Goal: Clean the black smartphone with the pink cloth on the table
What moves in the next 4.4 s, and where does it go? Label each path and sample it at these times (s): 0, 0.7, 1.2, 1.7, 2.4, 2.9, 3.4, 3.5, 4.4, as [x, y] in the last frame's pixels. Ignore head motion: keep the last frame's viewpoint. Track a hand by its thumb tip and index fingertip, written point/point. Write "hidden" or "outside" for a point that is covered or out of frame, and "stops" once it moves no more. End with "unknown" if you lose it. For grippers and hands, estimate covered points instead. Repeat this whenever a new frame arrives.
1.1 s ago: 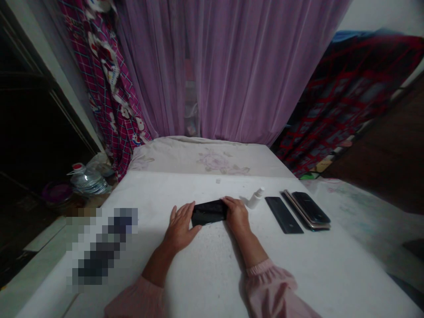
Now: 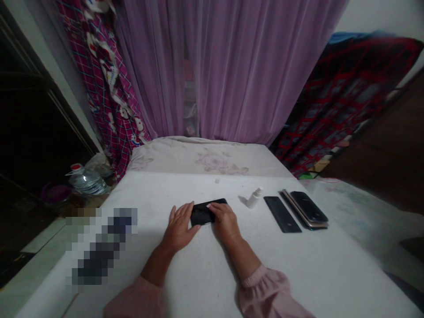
black smartphone: [208, 212] [208, 212] [208, 215] [203, 219] [206, 213] stops
small pink cloth: [209, 206] [219, 198] [214, 209] [209, 225] [208, 201] [209, 191] [211, 197] [211, 198] [212, 210]
left hand: [194, 224]/[194, 203] [195, 223]/[195, 203] [188, 211]/[189, 204] [198, 217]/[192, 205] [202, 217]/[199, 202] [202, 218]/[200, 202] [209, 230]/[204, 212] stops
right hand: [216, 212]/[206, 206] [226, 205]/[215, 197] [232, 220]/[219, 211] [219, 230]/[206, 225] [215, 206]/[205, 203] [216, 197]/[206, 192] [218, 204]/[206, 198] [220, 211]/[207, 205] [221, 217]/[210, 211]

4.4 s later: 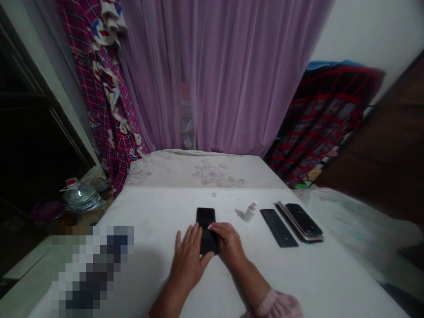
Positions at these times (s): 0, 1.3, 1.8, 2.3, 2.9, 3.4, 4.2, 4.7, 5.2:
small pink cloth: [210, 226] [203, 210] [197, 207] [196, 217] [194, 219] [200, 222] [210, 226] [209, 213] [207, 209]
left hand: [209, 251]/[203, 228] [207, 251]/[209, 245] stops
right hand: [219, 233]/[208, 227] [211, 215]/[200, 213] [206, 209]/[195, 208] [205, 220]/[193, 219] [199, 223]/[191, 225] [213, 210]/[202, 208] [220, 233]/[208, 226] [218, 219]/[207, 214] [216, 214]/[204, 210]

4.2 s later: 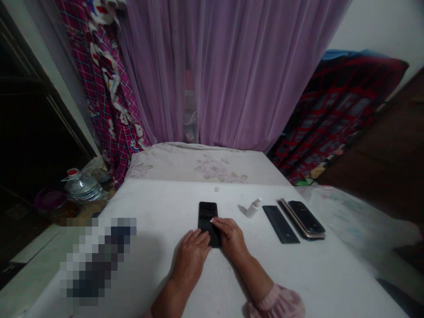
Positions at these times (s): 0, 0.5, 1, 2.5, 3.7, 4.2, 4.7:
small pink cloth: [212, 221] [211, 207] [210, 204] [227, 214] [239, 214] [236, 213] [222, 211]
left hand: [207, 244]/[211, 238] [207, 243]/[211, 238] [207, 244]/[211, 238] [206, 248]/[211, 237] [198, 224]/[205, 209] [203, 236]/[195, 218] [200, 237]/[195, 216]
right hand: [222, 227]/[211, 220] [220, 214]/[209, 209] [218, 208]/[206, 205] [230, 218]/[228, 208] [240, 215]/[237, 210] [237, 213]/[232, 208] [225, 215]/[221, 208]

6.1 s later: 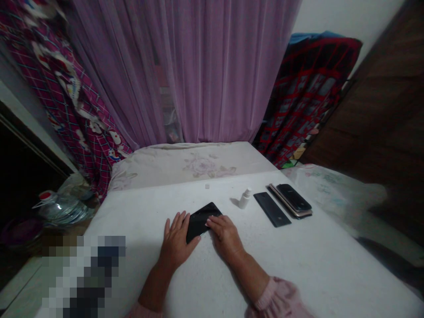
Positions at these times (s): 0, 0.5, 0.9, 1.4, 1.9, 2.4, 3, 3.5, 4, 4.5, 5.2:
small pink cloth: [208, 223] [211, 219] [218, 215] [212, 213] hidden hidden hidden [206, 208] [210, 207] [220, 218] [222, 219]
right hand: [213, 225]/[204, 221] [216, 223]/[206, 218] [225, 221]/[214, 214] [216, 216]/[208, 212] [203, 213]/[198, 211] [199, 213]/[195, 213] [203, 213]/[199, 212] [210, 211]/[204, 211] [216, 209]/[210, 208] [228, 226]/[218, 218] [230, 226]/[219, 218]

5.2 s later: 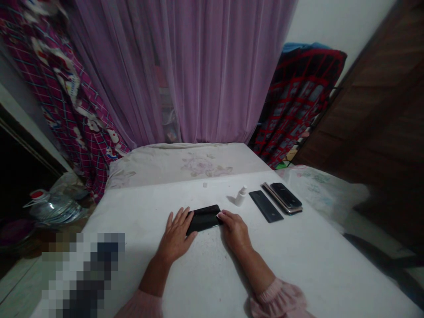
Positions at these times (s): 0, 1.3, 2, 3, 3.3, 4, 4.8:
small pink cloth: [219, 216] [213, 209] [215, 208] [214, 220] [208, 209] [204, 217] [215, 219]
right hand: [227, 222]/[217, 214] [213, 218]/[211, 209] [215, 216]/[213, 207] [216, 235]/[210, 221] [209, 222]/[205, 211] [206, 233]/[201, 219] [217, 232]/[211, 220]

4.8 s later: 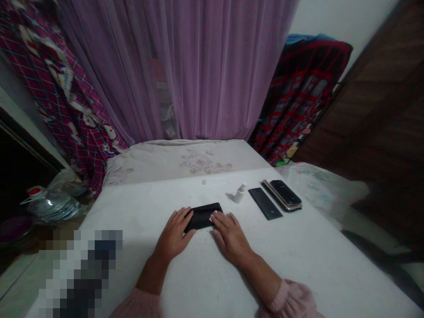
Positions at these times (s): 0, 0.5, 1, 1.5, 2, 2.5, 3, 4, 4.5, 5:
small pink cloth: [213, 216] [206, 218] [199, 214] [209, 214] [215, 213] [200, 204] [205, 202] [216, 212] [206, 219] [198, 219]
left hand: [192, 229]/[194, 212] [192, 228]/[195, 212] [192, 228]/[194, 212] [193, 226]/[194, 211] [192, 227]/[187, 207] stops
right hand: [215, 230]/[209, 217] [209, 236]/[202, 221] [200, 229]/[195, 215] [208, 231]/[205, 216] [215, 228]/[212, 213] [199, 217]/[197, 204] [204, 215]/[202, 203] [217, 228]/[212, 213] [209, 237]/[203, 220] [199, 238]/[195, 221]

